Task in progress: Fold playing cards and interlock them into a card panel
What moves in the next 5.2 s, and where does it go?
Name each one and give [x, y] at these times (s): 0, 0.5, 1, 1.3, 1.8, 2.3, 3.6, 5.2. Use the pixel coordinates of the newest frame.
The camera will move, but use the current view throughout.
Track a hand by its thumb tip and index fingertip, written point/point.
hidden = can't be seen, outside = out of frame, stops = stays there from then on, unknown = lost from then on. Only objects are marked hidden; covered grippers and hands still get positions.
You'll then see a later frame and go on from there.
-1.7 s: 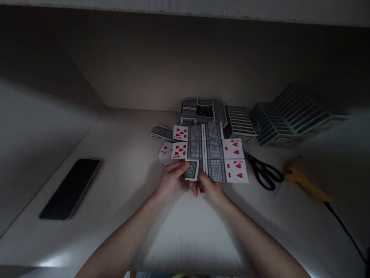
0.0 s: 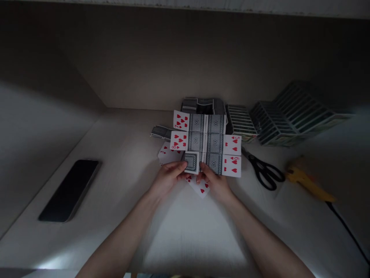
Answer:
interlocked playing card panel: [206, 144] [205, 145] [201, 146] [204, 145] [204, 145] [198, 147] [198, 148] [199, 170]
left hand: [187, 164]/[191, 166] [187, 163]/[188, 170] [188, 166]/[185, 176] [185, 163]/[190, 176] [190, 167]/[188, 179] [190, 165]/[188, 181] [192, 164]/[189, 179] [183, 161]/[182, 158]
right hand: [202, 165]/[200, 171] [200, 166]/[198, 174] [195, 170]/[196, 182] [199, 166]/[198, 174] [200, 166]/[198, 175] [196, 169]/[196, 179] [198, 168]/[200, 178] unknown

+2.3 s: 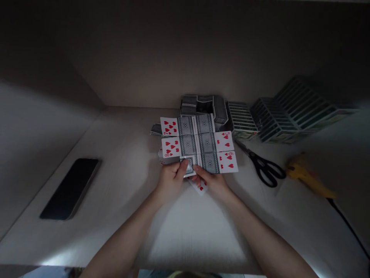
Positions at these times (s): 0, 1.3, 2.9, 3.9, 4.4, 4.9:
interlocked playing card panel: [198, 144] [197, 145] [198, 168] [199, 173] stops
left hand: [189, 163]/[188, 178] [191, 162]/[188, 177] [183, 159]/[182, 156] [183, 163]/[181, 172] [184, 164]/[183, 170] [182, 157]/[190, 159]

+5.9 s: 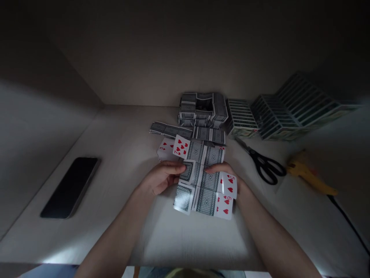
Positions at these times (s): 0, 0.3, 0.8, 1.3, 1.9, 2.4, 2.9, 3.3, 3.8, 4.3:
left hand: [187, 168]/[189, 168] [188, 169]/[190, 167] [190, 167]/[189, 166] [188, 161]/[183, 172] [186, 158]/[184, 169] [184, 161]/[188, 164] [188, 163]/[187, 168] [185, 161]/[183, 169] [184, 160]/[181, 170] [184, 160]/[181, 172]

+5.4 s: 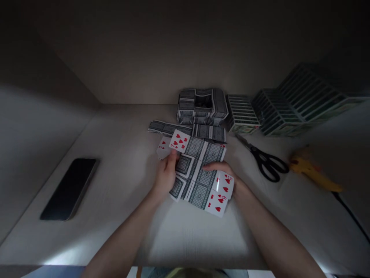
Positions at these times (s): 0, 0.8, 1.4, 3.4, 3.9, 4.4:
interlocked playing card panel: [199, 171] [201, 163] [202, 164] [201, 196] stops
left hand: [176, 152]/[182, 164] [175, 153]/[190, 170] [178, 161]/[190, 167] [181, 158]/[185, 152] [181, 163]/[185, 154] [182, 165]/[185, 159]

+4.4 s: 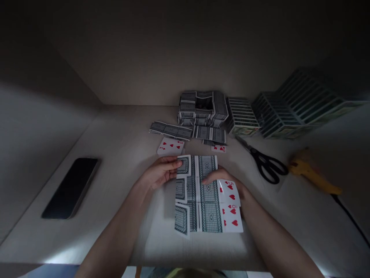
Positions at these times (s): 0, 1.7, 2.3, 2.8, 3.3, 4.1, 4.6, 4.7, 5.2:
interlocked playing card panel: [201, 194] [200, 187] [191, 170] [164, 158] [170, 165] [174, 167] [178, 168] stops
single red hearts playing card: hidden hidden hidden [196, 190] [205, 194] [205, 151] [208, 154] stops
left hand: [182, 165]/[185, 159] [187, 161]/[186, 168] [170, 150]/[172, 155] [145, 142]/[150, 150] [154, 144]/[156, 151] [162, 145]/[162, 151] [166, 146]/[164, 156] stops
right hand: [206, 184]/[194, 174] [205, 177]/[196, 167] [213, 152]/[201, 163] [190, 191]/[186, 164] [196, 193]/[195, 177] [211, 152]/[209, 154] [212, 153]/[214, 157] stops

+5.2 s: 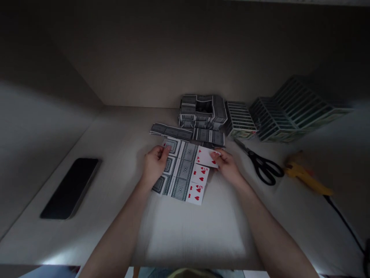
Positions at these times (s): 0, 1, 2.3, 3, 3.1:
interlocked playing card panel: [179, 171] [178, 175] [179, 180] stops
single red hearts playing card: [208, 158] [208, 160] [203, 162] [200, 160] [201, 160]
left hand: [169, 148]/[167, 156] [173, 154]/[172, 155] [182, 161]/[177, 155] stops
right hand: [211, 153]/[212, 159] [210, 155]/[208, 159] [204, 157]/[207, 165] stops

